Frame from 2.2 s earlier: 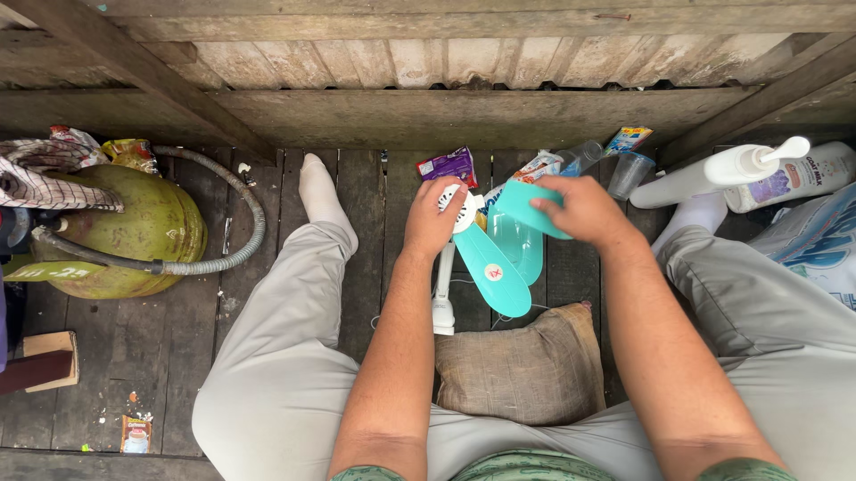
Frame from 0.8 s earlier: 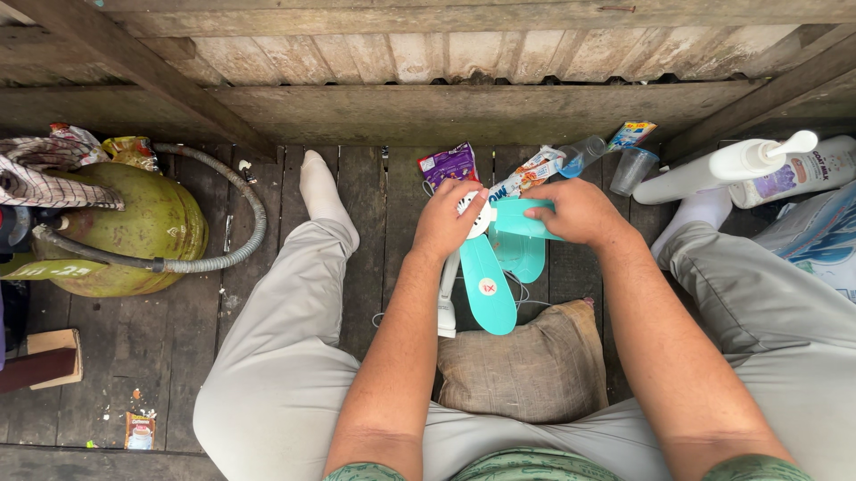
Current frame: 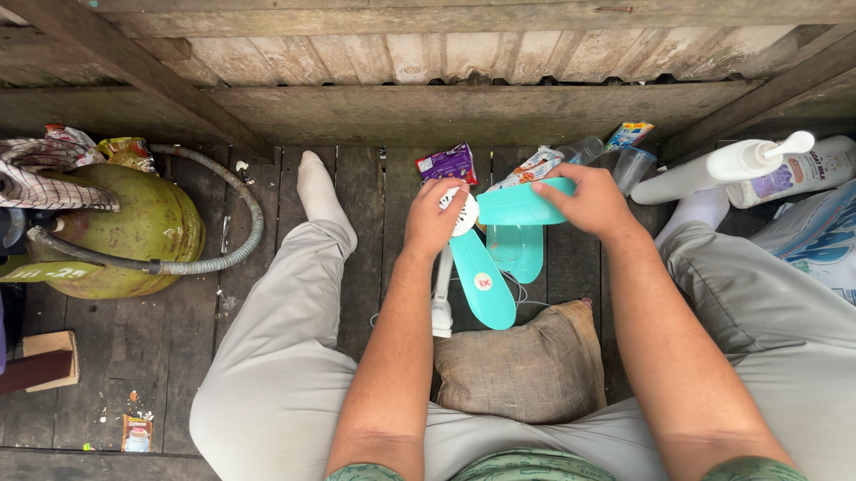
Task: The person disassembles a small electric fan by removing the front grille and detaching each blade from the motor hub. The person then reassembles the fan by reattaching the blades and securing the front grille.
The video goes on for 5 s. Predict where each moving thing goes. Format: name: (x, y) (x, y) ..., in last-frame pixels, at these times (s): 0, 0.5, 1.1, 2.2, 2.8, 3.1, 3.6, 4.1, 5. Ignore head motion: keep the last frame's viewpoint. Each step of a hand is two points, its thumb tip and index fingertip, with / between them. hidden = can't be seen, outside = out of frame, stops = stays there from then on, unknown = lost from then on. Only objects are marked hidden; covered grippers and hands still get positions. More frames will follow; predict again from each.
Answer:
teal fan blade: (524, 203) (526, 203) (518, 203) (527, 212) (529, 218) (528, 241) (499, 260) (456, 278) (463, 281)
teal fan blade: (519, 251) (519, 251) (519, 251) (519, 251) (519, 251) (519, 251) (519, 251) (519, 251) (538, 238)
left hand: (467, 190)/(465, 186) (464, 189)/(460, 184) (461, 191)/(456, 187) (465, 196)/(462, 191) (472, 198)/(469, 192) (478, 203)/(474, 196) (487, 215)/(438, 177) (469, 225)/(450, 177) (476, 231)/(455, 180)
right hand: (535, 189)/(544, 183) (540, 190)/(546, 187) (533, 191)/(540, 186) (612, 151)/(550, 162) (587, 158)/(547, 181) (509, 223)/(509, 220) (475, 246)/(476, 233) (488, 224)/(466, 245) (556, 252)/(565, 234)

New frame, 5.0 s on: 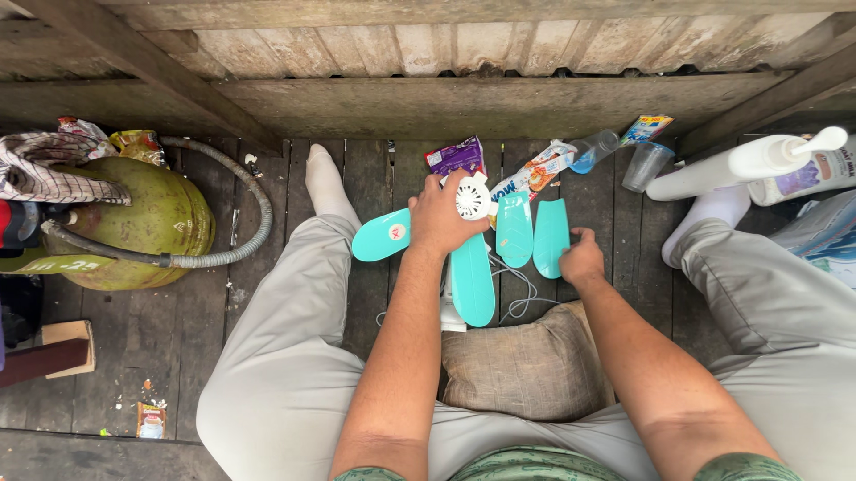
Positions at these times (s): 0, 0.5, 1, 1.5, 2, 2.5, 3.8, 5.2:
teal fan blade: (551, 238) (550, 205) (549, 201) (529, 202) (516, 212) (534, 211) (528, 238) (543, 244)
left hand: (486, 228)/(465, 175) (488, 228)/(470, 178) (486, 228)/(468, 178) (487, 229)/(468, 178) (487, 230)/(469, 179) (482, 228)/(463, 177) (485, 199)/(466, 177) (501, 215)/(488, 188)
right hand: (567, 250)/(577, 232) (544, 218)/(552, 194) (542, 211)/(534, 182) (518, 221)/(539, 181) (510, 233)/(523, 190) (526, 202)/(513, 189) (514, 244)/(512, 221) (516, 233)/(516, 225)

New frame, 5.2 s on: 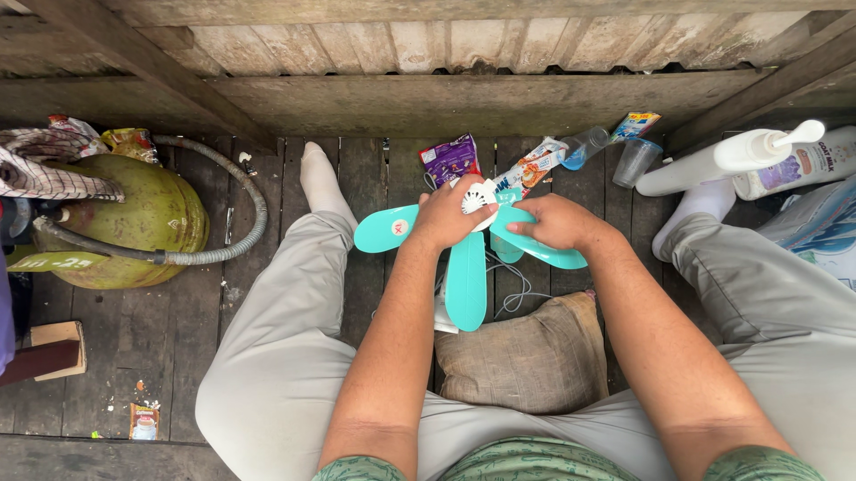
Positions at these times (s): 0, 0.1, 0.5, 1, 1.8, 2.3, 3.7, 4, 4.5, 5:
small white clip fan with teal blades: (479, 202) (479, 203) (450, 194) (449, 192) (439, 195) (448, 198) (453, 199) (455, 197) (460, 202) (455, 214)
teal fan blade: (465, 281) (468, 282) (471, 270) (473, 268) (466, 269) (460, 277) (471, 276) (474, 275) (475, 278) (510, 268)
teal fan blade: (536, 237) (537, 236) (523, 199) (519, 193) (510, 192) (517, 209) (527, 208) (528, 204) (526, 211) (522, 174)
left hand: (495, 211)/(482, 185) (497, 212)/(483, 184) (471, 191)/(449, 179) (467, 187)/(444, 176) (456, 185)/(434, 176) (468, 193)/(448, 183) (474, 192)/(450, 182) (474, 193)/(452, 184) (486, 207)/(456, 183) (476, 204)/(456, 195)
right hand: (510, 229)/(511, 221) (510, 231)/(510, 220) (539, 183)/(544, 183) (536, 186)/(541, 184) (538, 180)/(537, 171) (574, 155)/(533, 162) (605, 148)/(558, 164) (601, 154)/(567, 170) (563, 168)/(543, 189) (579, 190)/(574, 170)

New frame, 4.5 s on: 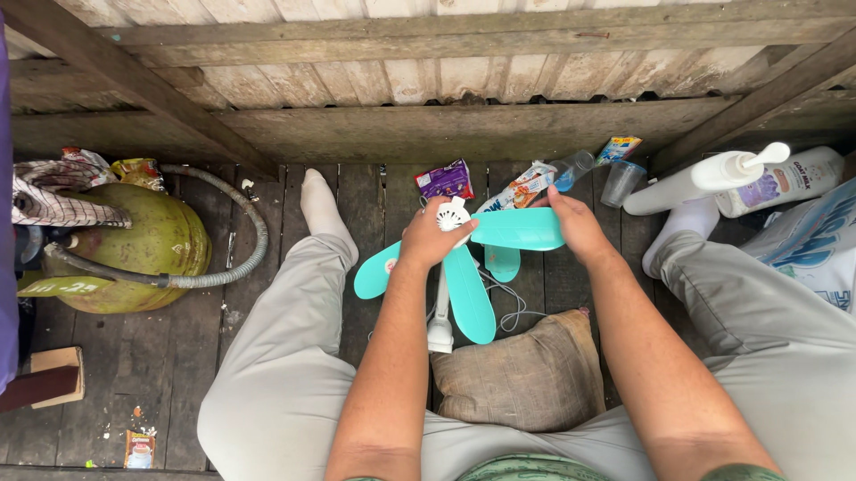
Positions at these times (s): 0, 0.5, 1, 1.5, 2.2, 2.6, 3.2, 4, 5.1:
small white clip fan with teal blades: (453, 220) (449, 233) (463, 204) (499, 204) (555, 212) (566, 214) (545, 227) (540, 230) (530, 214)
teal fan blade: (469, 294) (503, 283) (564, 194) (601, 185) (626, 138) (642, 148) (606, 151) (596, 152) (588, 125)
teal fan blade: (518, 228) (511, 193) (489, 114) (512, 115) (511, 146) (535, 145) (504, 166) (494, 170) (476, 151)
teal fan blade with broken tip: (502, 262) (502, 262) (502, 262) (502, 262) (502, 262) (502, 262) (523, 229) (519, 234) (460, 242)
left hand: (478, 225)/(449, 203) (468, 222)/(450, 214) (462, 174)/(464, 180) (492, 181)/(487, 194) (544, 198)/(539, 199) (501, 236)/(499, 225) (498, 249)/(496, 231) (494, 251)/(497, 221) (428, 226)/(428, 226)
right hand: (551, 187)/(532, 207) (568, 208)/(562, 189) (469, 244)/(478, 207) (492, 232)/(496, 209) (564, 225)/(549, 221) (575, 228)/(576, 213) (557, 239)/(557, 210) (554, 240)/(548, 215) (544, 228)/(537, 200)

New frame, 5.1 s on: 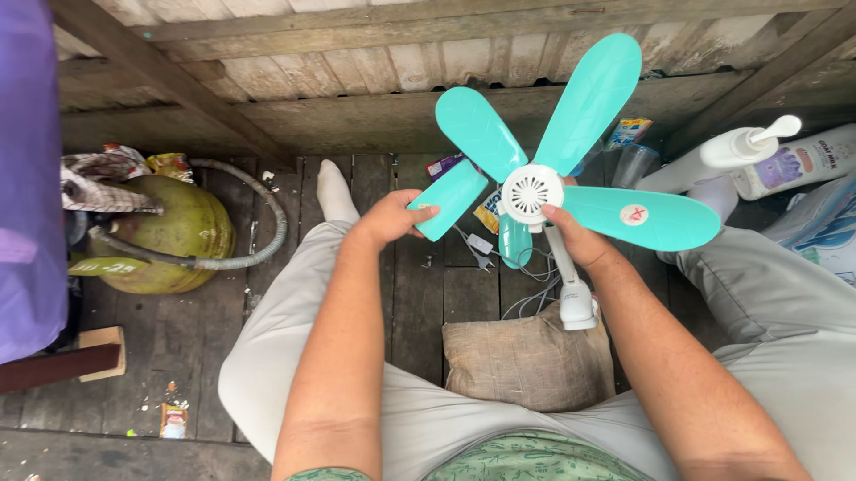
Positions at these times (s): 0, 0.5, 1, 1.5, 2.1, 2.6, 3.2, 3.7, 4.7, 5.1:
small white clip fan with teal blades: (532, 194) (546, 178) (540, 179) (535, 182) (539, 182) (539, 186) (522, 198) (545, 189) (579, 175) (571, 178)
teal fan blade: (588, 103) (621, 85) (617, 84) (611, 88) (615, 89) (597, 91) (565, 103) (603, 93) (671, 92) (656, 96)
teal fan blade: (479, 132) (495, 103) (486, 103) (483, 106) (491, 108) (483, 124) (464, 144) (488, 128) (540, 95) (529, 103)
teal fan blade with broken tip: (448, 199) (463, 203) (460, 199) (460, 200) (470, 200) (490, 204) (485, 215) (502, 203) (520, 165) (523, 166)
left hand: (433, 209)/(435, 209) (442, 200)/(450, 191) (443, 191)/(452, 186) (447, 196)/(451, 187) (463, 202)/(460, 193) (489, 228)/(484, 182) (484, 236)/(477, 207) (508, 225)/(497, 189) (520, 237)/(502, 232) (520, 231)/(506, 225)
right hand: (546, 206)/(541, 180) (562, 191)/(551, 162) (554, 194)/(547, 162) (549, 197)/(544, 168) (551, 190)/(549, 165) (553, 185)/(546, 166) (531, 197)/(534, 176) (560, 189)/(553, 170) (598, 180)/(592, 160) (589, 181)/(585, 158)

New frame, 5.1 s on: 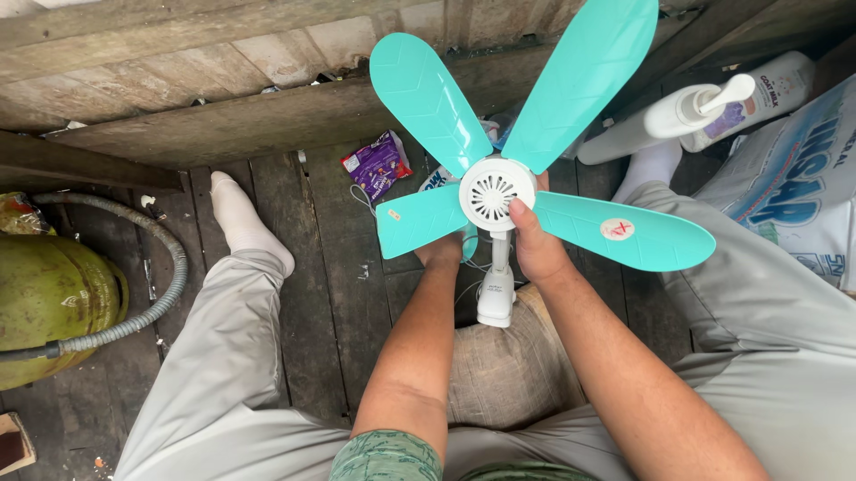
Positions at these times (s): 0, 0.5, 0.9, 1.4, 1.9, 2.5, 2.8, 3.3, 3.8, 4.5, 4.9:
small white clip fan with teal blades: (496, 194) (502, 186) (489, 203) (475, 314) (418, 335) (435, 281) (405, 316) (391, 366) (433, 362) (498, 206) (502, 220)
teal fan blade: (586, 80) (596, 63) (569, 80) (513, 165) (464, 182) (422, 79) (458, 121) (536, 281) (577, 276) (702, 140) (710, 144)
teal fan blade: (429, 103) (436, 89) (420, 126) (321, 224) (222, 230) (204, 215) (201, 193) (302, 175) (351, 177) (492, 59) (489, 79)
teal fan blade with broken tip: (420, 219) (420, 213) (411, 240) (367, 388) (298, 401) (351, 393) (301, 386) (205, 347) (265, 333) (363, 177) (357, 189)
teal fan blade: (467, 240) (461, 238) (420, 337) (408, 344) (344, 338) (286, 369) (277, 354) (338, 373) (391, 364) (370, 363) (410, 360)
left hand: (460, 229)/(444, 222) (454, 241)/(443, 235) (423, 332)/(421, 314) (420, 301)/(437, 280) (357, 291)/(378, 263) (292, 303)/(343, 255) (282, 293)/(336, 252) (365, 341)/(382, 302) (414, 335)/(425, 298) (399, 332)/(402, 301) (433, 331)/(453, 290)
right hand: (516, 204)/(511, 160) (522, 195)/(515, 154) (505, 212)/(489, 189) (483, 315)/(466, 254) (529, 357)/(488, 303) (438, 301)/(420, 277) (468, 329)/(432, 277) (468, 350)/(442, 314) (454, 344)/(435, 309) (531, 214)/(486, 195) (544, 235)/(491, 201)

